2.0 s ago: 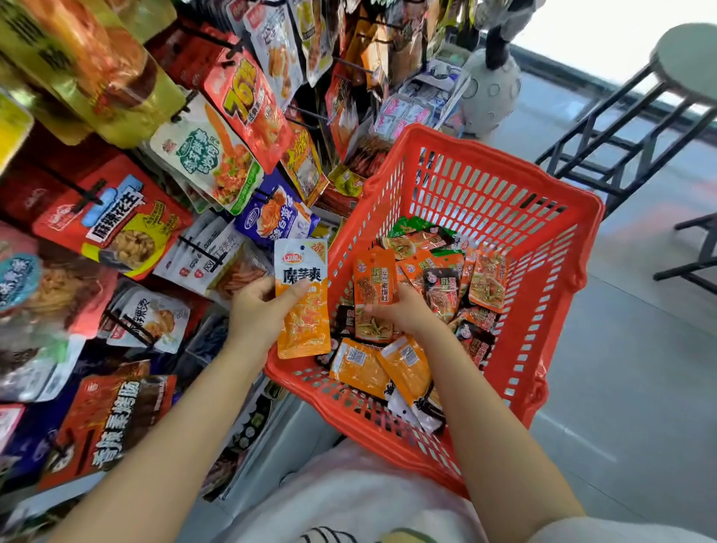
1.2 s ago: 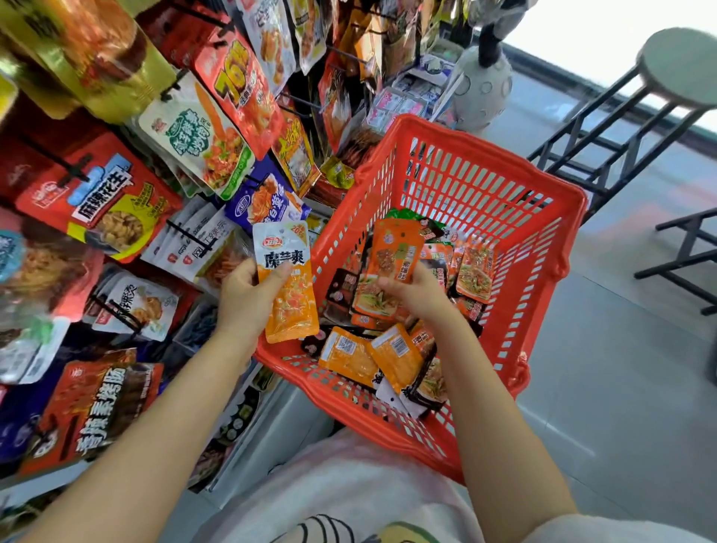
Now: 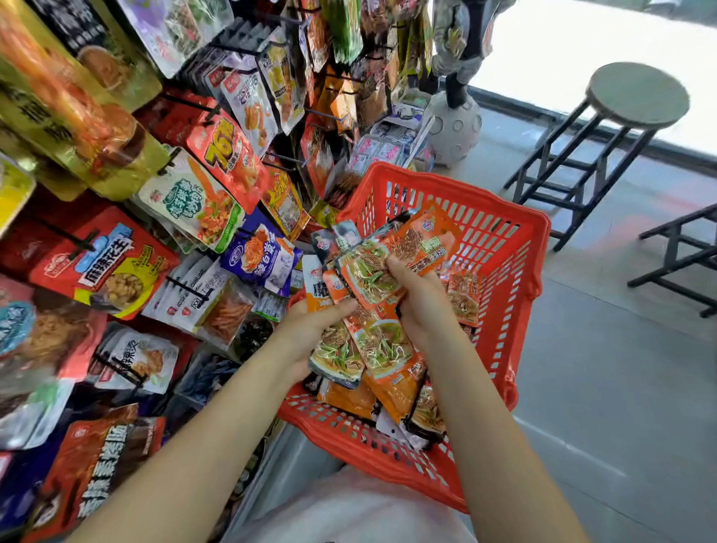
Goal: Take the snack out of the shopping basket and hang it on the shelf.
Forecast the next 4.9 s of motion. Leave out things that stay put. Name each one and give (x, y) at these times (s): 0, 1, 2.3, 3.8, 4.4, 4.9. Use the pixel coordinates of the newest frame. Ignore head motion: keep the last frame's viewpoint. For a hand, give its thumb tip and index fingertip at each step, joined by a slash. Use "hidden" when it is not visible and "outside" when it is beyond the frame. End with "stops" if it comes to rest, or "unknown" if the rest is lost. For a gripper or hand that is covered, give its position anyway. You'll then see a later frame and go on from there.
white and yellow konjac snack packet: (316, 286) (282, 267) hidden hidden hidden hidden
orange snack packet: (398, 257) (369, 277) (344, 275) hidden hidden hidden
left hand: (366, 298)/(352, 298) (330, 275)/(327, 271) (277, 275)/(301, 285) unknown
right hand: (382, 258)/(384, 260) (355, 285)/(358, 272) (318, 275)/(330, 262) unknown

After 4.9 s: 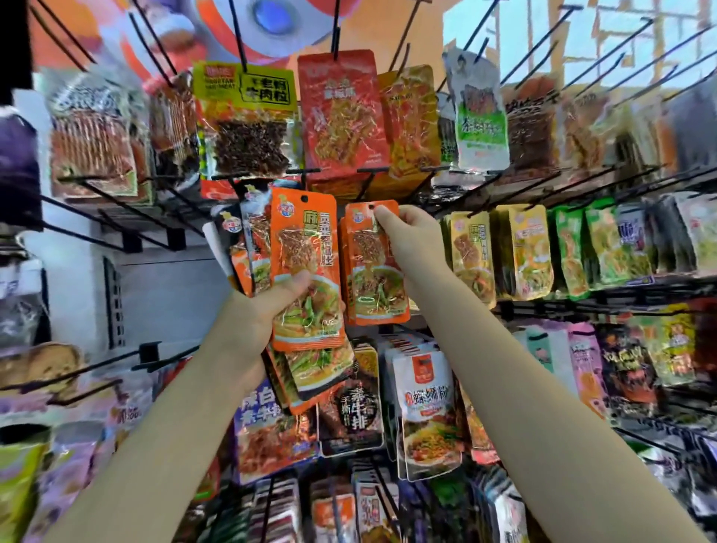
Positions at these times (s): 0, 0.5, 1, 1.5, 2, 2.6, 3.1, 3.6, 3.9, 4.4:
white and yellow konjac snack packet: (221, 252) (219, 255) (257, 249) (230, 244) (228, 249) (263, 251) (291, 240) (304, 236) (298, 238) (309, 245)
orange snack packet: (375, 263) (376, 263) (377, 305) hidden hidden hidden hidden hidden hidden hidden
orange snack packet: (306, 269) (297, 270) (327, 269) (361, 259) (366, 264) (377, 281) stops
orange snack packet: hidden hidden hidden hidden hidden (310, 407) (344, 389) (361, 382) (366, 378) (356, 318)
black snack packet: (258, 230) (260, 235) (294, 238) (287, 254) (290, 257) (337, 254) (431, 254) (435, 256) (429, 262) hidden
black snack packet: (319, 367) (316, 367) (328, 370) (299, 356) (296, 360) (314, 342) (343, 315) (356, 307) (358, 303) (412, 258)
black snack packet: hidden hidden hidden hidden hidden (288, 232) (325, 220) (338, 215) (334, 216) (345, 229)
left hand: (316, 276)/(316, 260) (313, 279)/(317, 267) (340, 270)/(343, 266) (303, 253)/(325, 293) (303, 260)/(325, 292) (335, 262)/(339, 274) (364, 252)/(351, 264) (372, 241)/(348, 259) (373, 239)/(360, 255) (359, 236)/(333, 256)
right hand: (378, 204)/(375, 230) (377, 205)/(378, 227) (346, 213)/(351, 242) (370, 201)/(370, 227) (376, 212)/(379, 222) (335, 230)/(351, 239) (436, 196)/(441, 226) (436, 203)/(442, 214) (425, 213)/(438, 215) (397, 247)/(409, 228)

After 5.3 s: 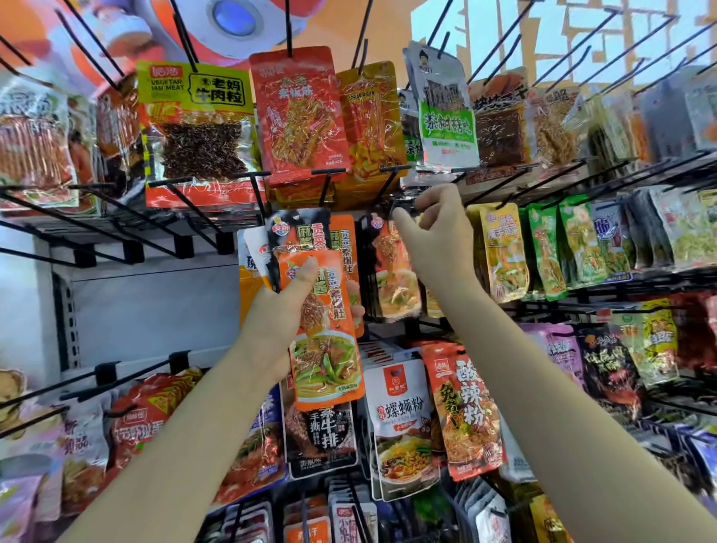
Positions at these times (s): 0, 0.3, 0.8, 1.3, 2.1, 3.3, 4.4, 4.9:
white and yellow konjac snack packet: (260, 253) (263, 250) (211, 258) (184, 261) (269, 249) (300, 281) (300, 297) (269, 270)
orange snack packet: (320, 328) (326, 322) (320, 291) (341, 268) (322, 292) stops
black snack packet: (393, 266) (387, 236) (387, 236) hidden hidden hidden hidden hidden
black snack packet: (299, 234) (305, 227) (259, 279) (244, 281) (375, 268) (403, 296) hidden hidden
black snack packet: hidden hidden (287, 382) (264, 374) (299, 330) (358, 277) (384, 253) (384, 253)
left hand: (321, 258)/(341, 281) (324, 230)/(322, 266) (266, 235)/(265, 271) (244, 261)/(281, 287) (305, 268)/(317, 283) (325, 245)/(321, 255) (310, 276)/(306, 285) (256, 283)/(259, 291)
right hand: (392, 208)/(411, 208) (318, 283)/(324, 272) (313, 261)/(312, 256) (331, 208)/(326, 220) (371, 218)/(370, 233) (366, 239)/(367, 248) (303, 216)/(314, 239) (253, 202)/(262, 212)

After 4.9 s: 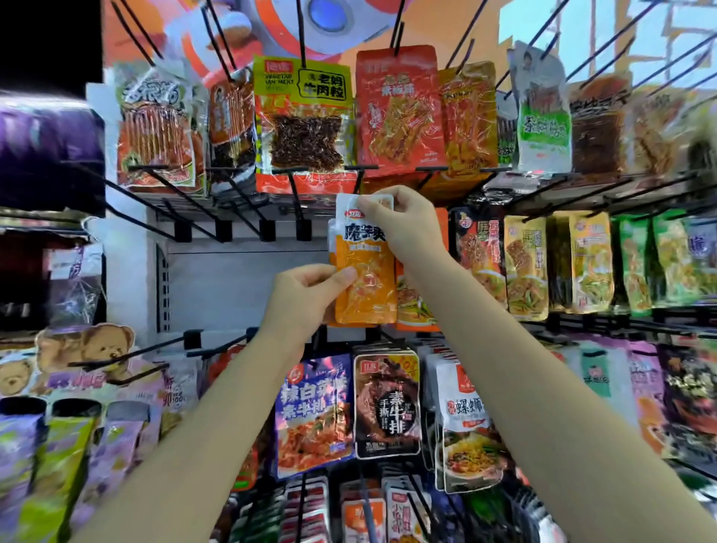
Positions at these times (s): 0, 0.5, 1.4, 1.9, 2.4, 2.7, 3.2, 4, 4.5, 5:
white and yellow konjac snack packet: (365, 260) (360, 260) (359, 262) (357, 268) stops
left hand: (353, 271)/(354, 279) (349, 272)/(348, 280) (349, 270)/(348, 278) (346, 280)/(343, 295) (344, 281)/(338, 295) (337, 281)/(322, 271) outside outside outside outside
right hand: (358, 195)/(365, 205) (348, 202)/(351, 209) (352, 194)/(355, 215) (387, 245)/(395, 222) (376, 264)/(386, 240) (400, 271)/(406, 246) outside outside outside outside

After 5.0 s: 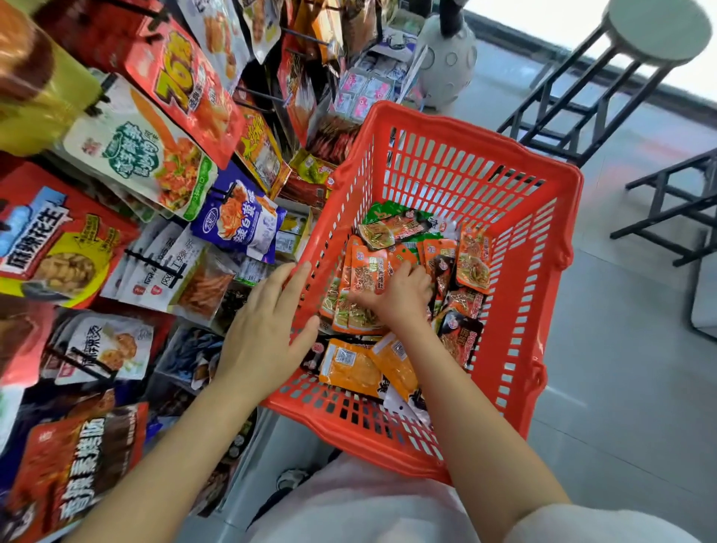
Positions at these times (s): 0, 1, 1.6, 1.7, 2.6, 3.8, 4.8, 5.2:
orange snack packet: hidden (351, 289) (364, 272) (370, 264) (381, 284) hidden hidden hidden
left hand: (314, 314)/(300, 262) (314, 312)/(301, 261) (325, 303)/(304, 255) (340, 286)/(310, 238) (332, 252)/(380, 267) unknown
right hand: (348, 289)/(411, 262) (336, 291)/(349, 276) (347, 265)/(357, 248) (356, 252)/(363, 233) (356, 270)/(360, 236) unknown

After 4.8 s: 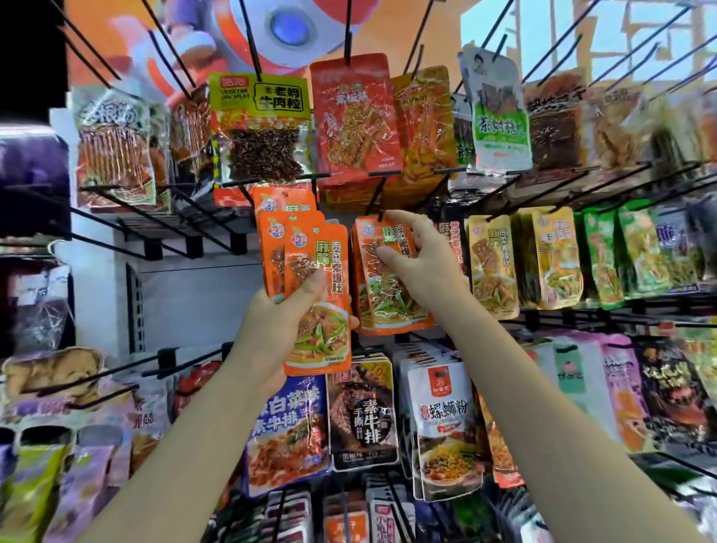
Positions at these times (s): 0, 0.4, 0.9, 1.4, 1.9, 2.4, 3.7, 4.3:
orange snack packet: (392, 274) (382, 302) hidden hidden hidden hidden hidden hidden
orange snack packet: (317, 298) (334, 289) (387, 272) (383, 276) hidden hidden hidden hidden
orange snack packet: (276, 246) (289, 245) (290, 289) (316, 289) (379, 278) (390, 272) hidden hidden
orange snack packet: hidden hidden hidden (278, 255) (300, 292) (303, 294) (385, 275) (413, 313)
orange snack packet: (282, 204) (302, 195) (274, 205) (287, 206) (290, 206) (294, 208) (313, 270) (378, 269)
left hand: (328, 273)/(326, 278) (341, 260)/(337, 265) (292, 263)/(314, 284) (329, 268)/(328, 273) (326, 263)/(327, 271) (311, 274)/(331, 294) (328, 281)/(326, 280) (376, 262)/(371, 283)
right hand: (379, 245)/(385, 213) (345, 266)/(369, 216) (385, 248)/(386, 202) (387, 243)/(389, 221) (382, 240)/(394, 225) (377, 228)/(383, 215) (382, 229)/(386, 212) (377, 234)/(381, 202)

